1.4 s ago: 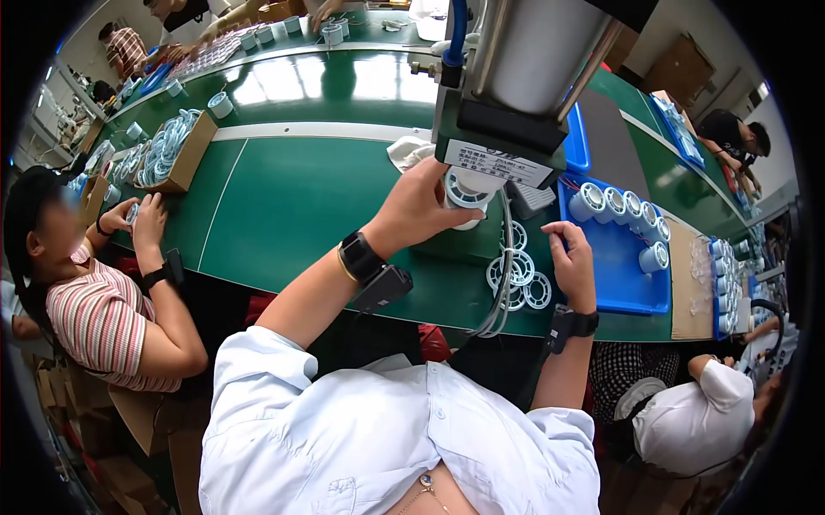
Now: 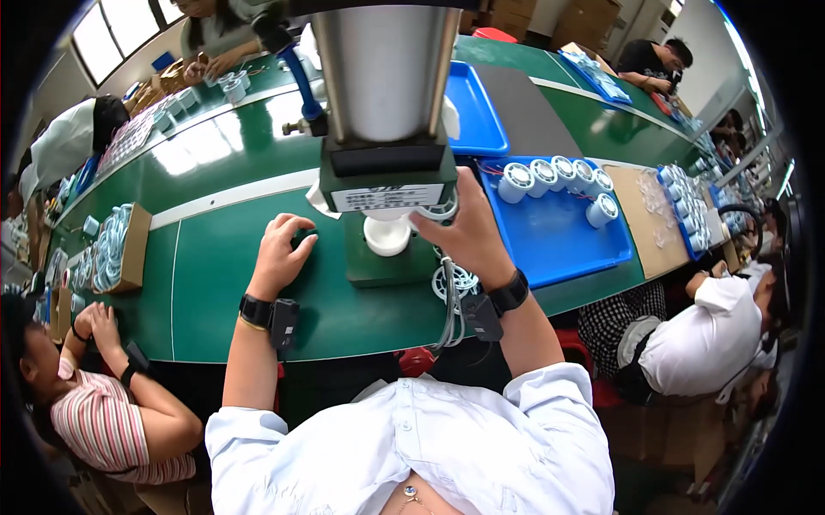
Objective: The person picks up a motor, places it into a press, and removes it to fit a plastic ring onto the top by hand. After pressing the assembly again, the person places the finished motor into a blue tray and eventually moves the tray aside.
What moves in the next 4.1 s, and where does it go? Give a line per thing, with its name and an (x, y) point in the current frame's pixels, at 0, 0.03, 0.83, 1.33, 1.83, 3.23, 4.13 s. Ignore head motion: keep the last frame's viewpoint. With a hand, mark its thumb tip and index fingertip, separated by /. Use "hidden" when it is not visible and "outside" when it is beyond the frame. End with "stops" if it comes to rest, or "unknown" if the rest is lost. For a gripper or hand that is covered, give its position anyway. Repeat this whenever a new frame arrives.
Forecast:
light blue cylindrical motor: (440, 206) (460, 195) (592, 207) stops
light blue cylindrical motor: hidden hidden (158, 287) (182, 279) (357, 211) (466, 192) (575, 204)
left hand: (315, 236)/(312, 225) (313, 237)/(310, 226) (309, 230)/(305, 222) (197, 282)/(180, 253) (391, 232)/(372, 187) (291, 237)/(284, 217) (244, 228)/(229, 212)
right hand: (422, 217)/(441, 183) (441, 212)/(462, 178) (514, 229)/(512, 209) (508, 225)/(502, 213) (506, 227)/(498, 215) (449, 205)/(460, 169) (512, 208)/(512, 189)

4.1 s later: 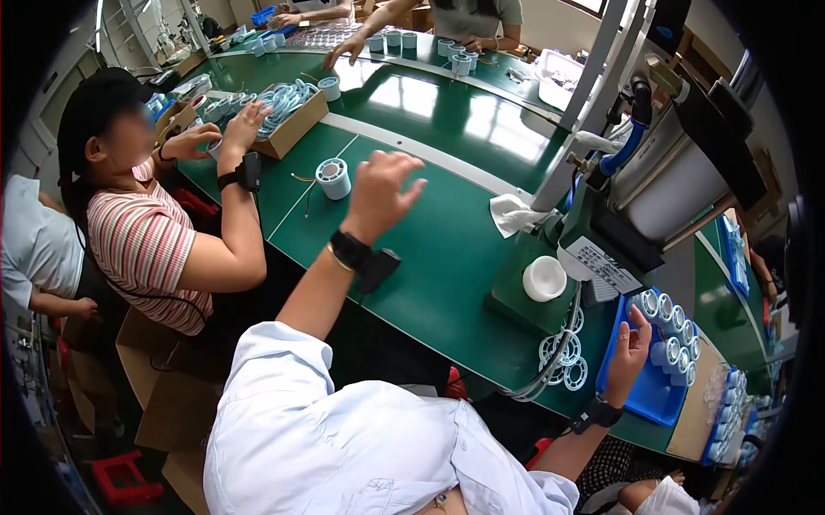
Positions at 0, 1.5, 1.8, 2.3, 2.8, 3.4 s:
light blue cylindrical motor: (333, 178) (333, 178) (333, 178) (639, 323) (655, 339) (655, 339)
left hand: (418, 186)/(414, 164) (494, 230)/(496, 202) (457, 213)/(457, 202) (454, 217)/(457, 207) (462, 221)/(463, 209) (363, 159)/(350, 138)
right hand: (625, 322)/(633, 307) (580, 321)/(592, 292) (574, 302)/(588, 272) (621, 329)/(649, 306) (621, 326)/(632, 310) (613, 324)/(613, 314)

